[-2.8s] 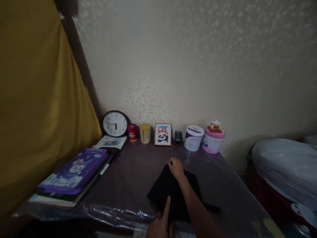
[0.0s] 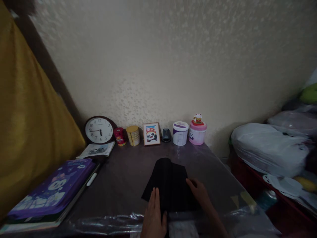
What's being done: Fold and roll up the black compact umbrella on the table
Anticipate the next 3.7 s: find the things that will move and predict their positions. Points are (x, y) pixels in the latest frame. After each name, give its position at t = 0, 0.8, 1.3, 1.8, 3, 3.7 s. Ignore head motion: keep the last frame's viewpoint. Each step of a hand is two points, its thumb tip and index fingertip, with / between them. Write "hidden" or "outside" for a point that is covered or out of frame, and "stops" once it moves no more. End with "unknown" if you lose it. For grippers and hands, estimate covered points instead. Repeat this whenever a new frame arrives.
left hand: (162, 212)/(156, 191) (161, 212)/(156, 191) (162, 213)/(156, 191) (161, 215)/(156, 190) (152, 211)/(151, 192) (169, 207)/(157, 187)
right hand: (187, 179)/(186, 182) (183, 174)/(178, 174) unknown

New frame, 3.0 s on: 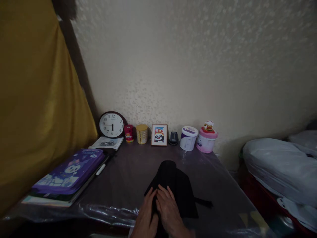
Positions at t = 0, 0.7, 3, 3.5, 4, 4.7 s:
left hand: (155, 212)/(155, 192) (173, 211)/(162, 188) unknown
right hand: (157, 200)/(151, 192) (184, 201)/(181, 200) (196, 185)/(193, 178) (156, 172)/(155, 175) (178, 158)/(175, 158) (183, 184)/(183, 180)

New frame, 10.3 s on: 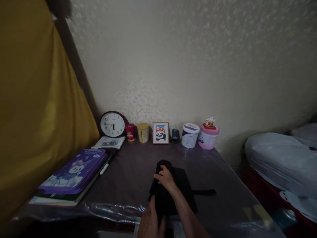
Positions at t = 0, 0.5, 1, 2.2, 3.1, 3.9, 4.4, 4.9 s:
left hand: (160, 216)/(155, 196) (157, 222)/(161, 193) (156, 223)/(159, 194) (152, 210)/(153, 200) (166, 203)/(160, 186) (164, 203)/(158, 187) stops
right hand: (155, 175)/(159, 166) (154, 177)/(153, 170) (163, 173)/(160, 168) (153, 200)/(148, 204) (164, 186)/(160, 181) (185, 169)/(183, 166) (185, 184)/(184, 184) (167, 174)/(167, 168)

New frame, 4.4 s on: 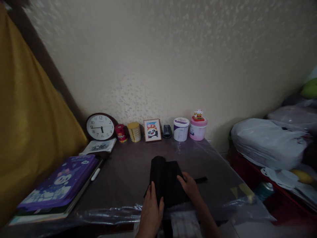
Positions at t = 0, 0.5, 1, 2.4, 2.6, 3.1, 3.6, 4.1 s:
left hand: (159, 197)/(152, 183) (159, 198)/(153, 183) (159, 201)/(157, 188) (156, 208)/(150, 192) (156, 207)/(150, 193) (154, 208)/(150, 198) (153, 210)/(154, 187) (154, 209)/(152, 185)
right hand: (178, 176)/(177, 175) (161, 169)/(160, 163) (151, 174)/(152, 166) (157, 170)/(152, 165) (157, 162)/(154, 157) (151, 197)/(144, 198) (152, 209)/(147, 213) (168, 183)/(163, 179)

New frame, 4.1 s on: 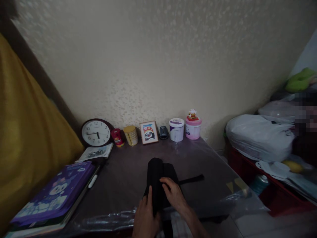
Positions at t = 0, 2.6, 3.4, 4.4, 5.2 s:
left hand: (153, 211)/(150, 186) (153, 210)/(145, 187) (154, 210)/(145, 187) (153, 211)/(147, 195) (153, 213)/(144, 202)
right hand: (166, 183)/(161, 180) (173, 197)/(170, 190) (175, 175)/(172, 173) (155, 170)/(153, 166) (148, 169)/(144, 166)

